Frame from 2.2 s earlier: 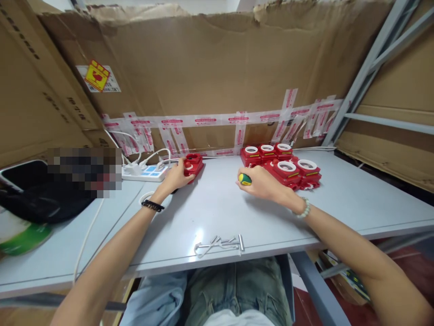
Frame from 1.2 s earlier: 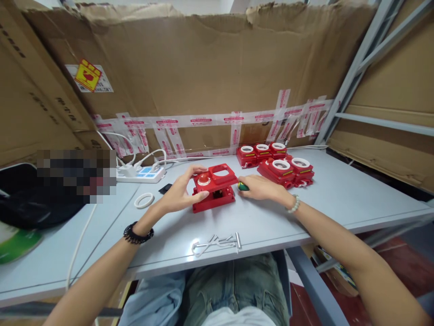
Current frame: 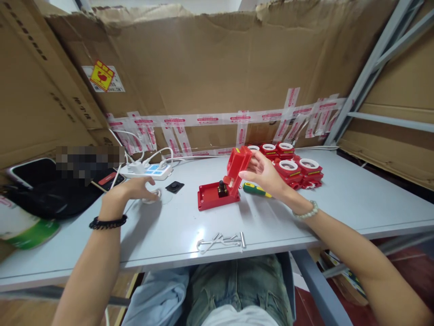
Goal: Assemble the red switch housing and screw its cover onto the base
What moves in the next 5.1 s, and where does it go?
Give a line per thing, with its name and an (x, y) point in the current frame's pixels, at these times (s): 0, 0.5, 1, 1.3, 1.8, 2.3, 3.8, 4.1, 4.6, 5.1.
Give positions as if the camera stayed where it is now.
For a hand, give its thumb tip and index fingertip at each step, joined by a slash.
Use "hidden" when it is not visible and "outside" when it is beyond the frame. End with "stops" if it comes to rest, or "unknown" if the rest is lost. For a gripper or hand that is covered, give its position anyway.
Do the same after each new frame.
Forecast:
white plastic ring: (151, 196) (210, 170) (227, 173) (227, 172) (227, 172) (226, 173) (224, 174) (225, 173) (224, 174) (221, 171)
left hand: (159, 196)/(155, 186) (208, 178)/(212, 157) (228, 183)/(230, 162) (231, 184)/(231, 160) (226, 186)/(235, 162) (229, 182)/(232, 161) (224, 184)/(232, 160) (223, 186)/(234, 163) (226, 186)/(234, 163) (224, 182)/(227, 158)
right hand: (237, 175)/(241, 156) (240, 186)/(241, 153) (238, 193)/(239, 157) (236, 194)/(238, 158) (237, 194)/(238, 158) (236, 196)/(238, 158) stops

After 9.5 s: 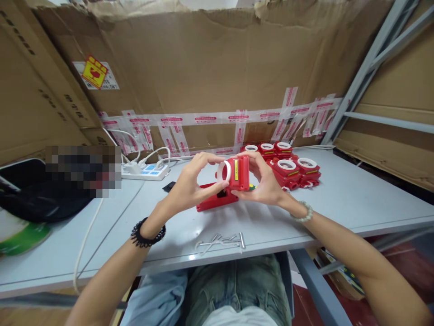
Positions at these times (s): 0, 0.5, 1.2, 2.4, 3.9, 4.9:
red housing cover: (236, 173) (236, 171) (238, 180) (230, 166) (237, 158) (236, 160)
white plastic ring: (224, 172) (225, 170) (226, 179) (239, 157) (245, 149) (244, 151)
black square plate: (169, 187) (169, 187) (169, 187) hidden (219, 181) (220, 182)
left hand: (226, 181)/(228, 162) (227, 184)/(230, 158) (228, 194)/(232, 169) (199, 177)/(199, 158) (221, 190)/(222, 176) (169, 202)/(165, 197)
right hand: (233, 195)/(239, 157) (232, 194)/(239, 155) (237, 201)/(236, 162) (239, 175)/(243, 153) (242, 166)/(251, 146) (241, 167)/(249, 147)

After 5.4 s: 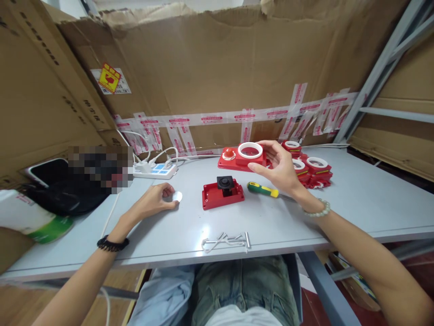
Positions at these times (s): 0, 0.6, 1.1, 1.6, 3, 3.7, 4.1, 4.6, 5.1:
red housing cover: (242, 159) (243, 158) (250, 147) (246, 148) (250, 145) (248, 146) (235, 162) (220, 176) (221, 182)
white plastic ring: (250, 150) (251, 149) (256, 151) (253, 153) (259, 145) (258, 145) (242, 154) (223, 170) (225, 177)
clear round disc: (177, 197) (193, 171) (226, 164) (229, 172) (224, 179) stops
left hand: (178, 201)/(173, 194) (202, 173)/(202, 168) (230, 164)/(232, 160) (238, 177)/(233, 164) (229, 187)/(226, 177) (230, 187)/(226, 177) (216, 173)/(207, 159) (224, 184)/(223, 162) (226, 191)/(225, 172)
right hand: (247, 166)/(256, 146) (249, 166)/(258, 144) (266, 142)/(246, 150) (265, 143)/(242, 151) (265, 142)/(249, 148) (264, 143)/(248, 149) (242, 163)/(247, 156) (226, 184)/(220, 168) (230, 191)/(225, 183)

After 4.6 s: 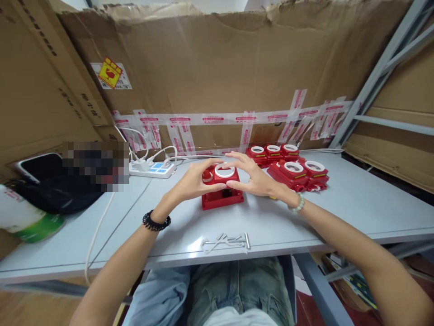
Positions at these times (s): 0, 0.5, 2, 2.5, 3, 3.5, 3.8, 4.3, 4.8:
red housing cover: (221, 177) (222, 182) (222, 185) (222, 185) (223, 185) (223, 184) (223, 180) (202, 157) (206, 159)
white plastic ring: (224, 171) (226, 178) (226, 180) (226, 181) (227, 180) (228, 180) (227, 175) (199, 150) (204, 152)
left hand: (226, 185)/(224, 163) (227, 192)/(226, 172) (227, 195)/(225, 175) (227, 197)/(226, 175) (226, 196)/(226, 172) (227, 196)/(226, 172) (228, 193)/(226, 169) (210, 166)/(197, 146) (213, 169)/(203, 150)
right hand: (228, 185)/(222, 169) (231, 192)/(226, 183) (234, 193)/(223, 184) (234, 193)/(224, 183) (233, 193)/(222, 180) (232, 197)/(223, 180) (236, 183)/(233, 160) (228, 183)/(225, 180) (226, 187)/(226, 184)

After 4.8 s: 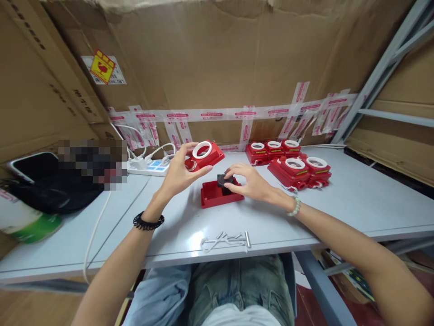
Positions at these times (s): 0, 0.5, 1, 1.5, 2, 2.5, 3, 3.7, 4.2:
red housing cover: (204, 157) (204, 158) (206, 158) (206, 158) (206, 159) (207, 159) (221, 177) (221, 182) (222, 183)
white plastic ring: (202, 149) (202, 150) (204, 151) (204, 151) (205, 152) (205, 153) (223, 170) (225, 177) (226, 178)
left hand: (212, 167)/(201, 147) (212, 167)/(202, 148) (214, 169)/(202, 149) (213, 169)/(203, 149) (214, 170)/(203, 149) (214, 171)/(204, 150) (225, 190)/(224, 164) (227, 195)/(225, 171) (227, 196)/(227, 171)
right hand: (225, 185)/(225, 182) (227, 184)/(226, 180) (227, 184)/(226, 179) (227, 184)/(224, 182) (228, 184)/(226, 183) (227, 184)/(226, 177) (233, 175)/(227, 164) (230, 187)/(224, 180) (232, 188)/(225, 180)

